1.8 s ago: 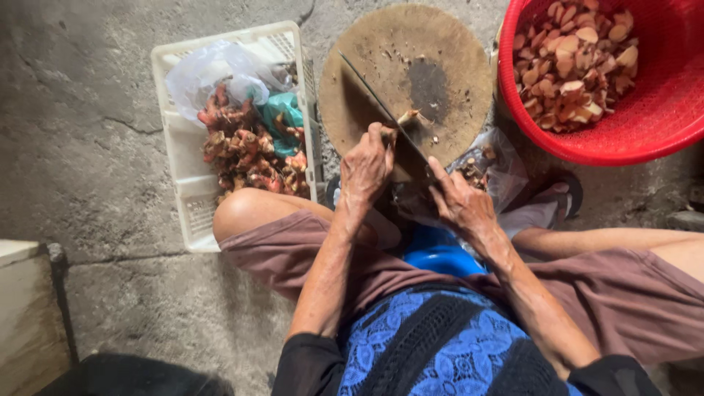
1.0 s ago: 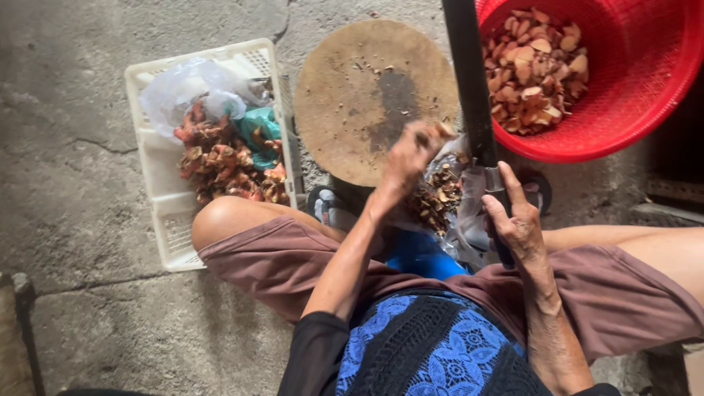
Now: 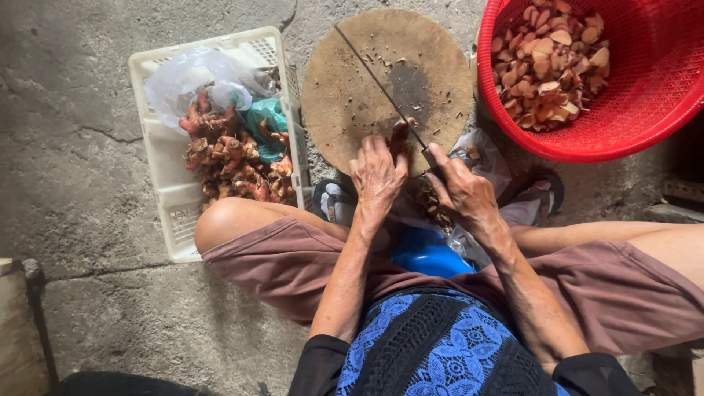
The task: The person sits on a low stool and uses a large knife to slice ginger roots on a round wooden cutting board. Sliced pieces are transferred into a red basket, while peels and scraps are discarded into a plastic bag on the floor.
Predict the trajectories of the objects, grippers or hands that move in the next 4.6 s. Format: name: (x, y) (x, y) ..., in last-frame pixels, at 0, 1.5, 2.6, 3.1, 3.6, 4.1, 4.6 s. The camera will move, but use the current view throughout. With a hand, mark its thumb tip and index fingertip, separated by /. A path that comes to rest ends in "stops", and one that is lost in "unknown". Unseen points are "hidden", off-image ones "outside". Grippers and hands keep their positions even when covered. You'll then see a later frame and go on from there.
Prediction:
large dark-bladed knife: (398, 111) (407, 118) (413, 105) (404, 118) (415, 120) (417, 118) (400, 126)
pinkish ginger root piece: (398, 136) (396, 138) (396, 148) (393, 140) (401, 140) (403, 143) (394, 152)
left hand: (404, 150)/(384, 135) (400, 150)/(397, 144) (383, 159)/(380, 144) (389, 153)/(381, 134) (398, 146)/(392, 132) (396, 153)/(391, 138) (387, 161)/(383, 146)
right hand: (431, 179)/(436, 143) (435, 189)/(440, 154) (442, 183)/(450, 147) (433, 185)/(435, 150) (442, 186)/(449, 150) (443, 180)/(449, 145) (433, 189)/(436, 151)

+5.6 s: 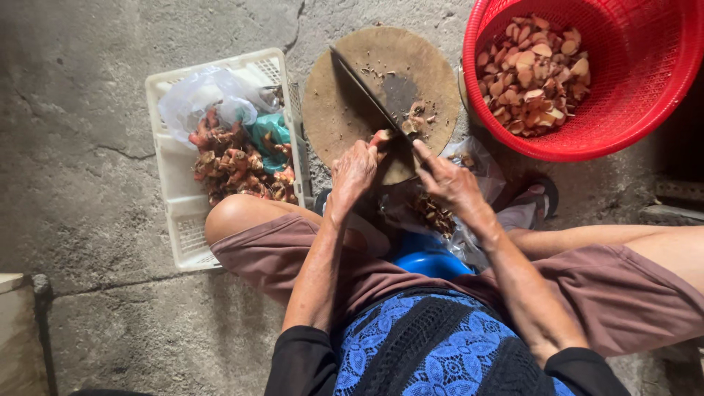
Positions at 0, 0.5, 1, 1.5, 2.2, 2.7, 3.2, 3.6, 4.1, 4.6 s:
large dark-bladed knife: (391, 121) (386, 118) (476, 97) (435, 129) (415, 96) (413, 124) (407, 86) (406, 82) (417, 119) (405, 107)
pinkish ginger root piece: (380, 139) (378, 135) (336, 103) (347, 100) (402, 133) (399, 139) stops
left hand: (375, 146)/(366, 151) (381, 144)/(368, 159) (421, 120)/(410, 93) (369, 114)/(370, 106) (385, 142)/(384, 138) (387, 143)/(387, 139) (388, 149)/(387, 141) (388, 146)/(387, 142) (389, 149)/(387, 146) (398, 154)/(391, 146)
right hand: (418, 174)/(416, 140) (412, 175)/(412, 142) (488, 175)/(505, 135) (458, 186)/(466, 155) (449, 179)/(458, 144) (444, 177)/(447, 147) (440, 172)/(448, 138) (444, 170)/(451, 135) (446, 170)/(449, 135) (435, 172)/(439, 137)

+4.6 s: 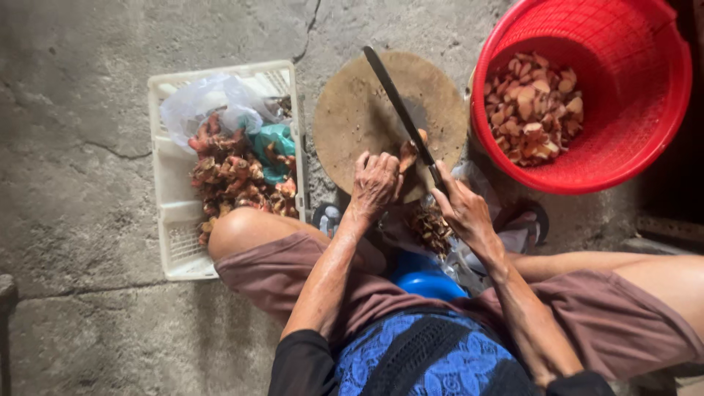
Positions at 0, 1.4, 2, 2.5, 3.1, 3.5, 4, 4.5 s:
large dark-bladed knife: (411, 130) (404, 141) (401, 141) (393, 144) (411, 132) (459, 194) (453, 215) (542, 157)
handful of ginger slices: (416, 143) (416, 143) (416, 143) (416, 143) (416, 143) (425, 137) (465, 102) hidden
left hand: (401, 174)/(395, 166) (398, 168)/(395, 168) (398, 169)/(395, 165) (397, 170)/(393, 157) (397, 163)/(388, 158) (430, 155)/(418, 131) (446, 110)/(445, 104) (461, 126)/(460, 95)
right hand: (435, 195)/(442, 162) (428, 198)/(432, 166) (425, 199)/(430, 165) (426, 202)/(428, 169) (438, 207)/(447, 174) (477, 264)/(487, 233) (462, 257)/(469, 228) (534, 202)/(561, 170)

